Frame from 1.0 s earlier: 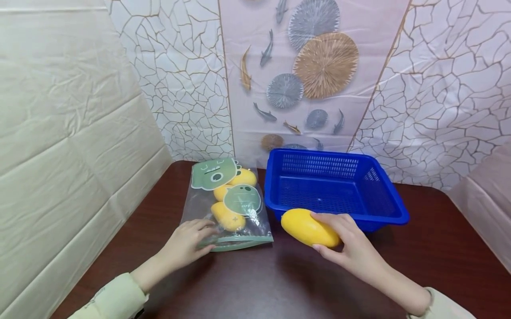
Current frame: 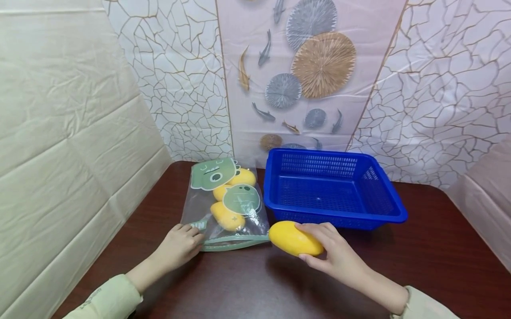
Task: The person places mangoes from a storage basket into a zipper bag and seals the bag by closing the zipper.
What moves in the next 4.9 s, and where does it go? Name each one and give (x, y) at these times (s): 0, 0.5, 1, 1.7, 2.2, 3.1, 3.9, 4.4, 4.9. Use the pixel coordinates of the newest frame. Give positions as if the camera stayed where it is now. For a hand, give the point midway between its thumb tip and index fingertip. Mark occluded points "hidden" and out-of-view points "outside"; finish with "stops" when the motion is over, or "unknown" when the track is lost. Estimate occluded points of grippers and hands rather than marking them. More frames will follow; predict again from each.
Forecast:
yellow mango: (295, 239) (291, 244) (276, 250) (246, 257) (238, 254) (232, 250) (225, 249) (229, 244) (222, 239)
left hand: (206, 241) (203, 239) (201, 236) (204, 232) stops
right hand: (301, 240) (296, 244) (280, 251) (251, 259) (243, 256) (235, 259) (233, 256) (235, 251) (229, 248)

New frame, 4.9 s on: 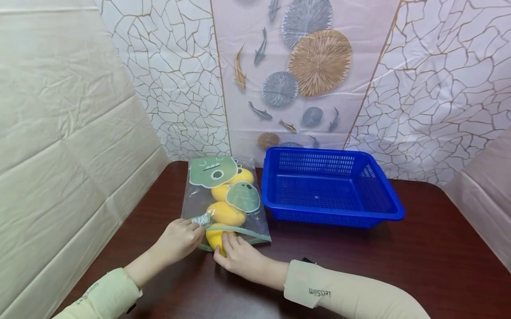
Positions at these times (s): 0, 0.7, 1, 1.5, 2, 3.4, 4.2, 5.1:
yellow mango: (220, 238) (215, 230) (214, 226) (212, 220) stops
left hand: (204, 231) (203, 231) (204, 231) (204, 231) (204, 231) (202, 237) (193, 243) (177, 244)
right hand: (227, 247) (221, 246) (217, 240) (214, 232) (215, 231) (243, 251) (259, 246) (241, 248)

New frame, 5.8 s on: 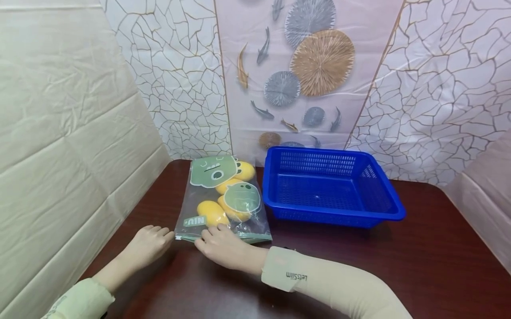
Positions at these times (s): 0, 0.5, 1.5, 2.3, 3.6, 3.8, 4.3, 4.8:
left hand: (174, 236) (184, 234) (187, 229) (184, 223) (180, 222) (183, 222) (195, 226) (195, 225)
right hand: (210, 239) (193, 239) (191, 229) (197, 229) (221, 226) (221, 227) (221, 228) (226, 229)

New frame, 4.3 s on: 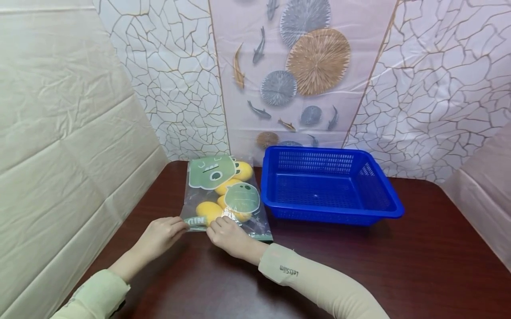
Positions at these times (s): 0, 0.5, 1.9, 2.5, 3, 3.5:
left hand: (194, 228) (193, 226) (192, 228) (189, 231) (187, 233) (189, 237)
right hand: (220, 228) (225, 229) (252, 234) (265, 235) (270, 235) (273, 236)

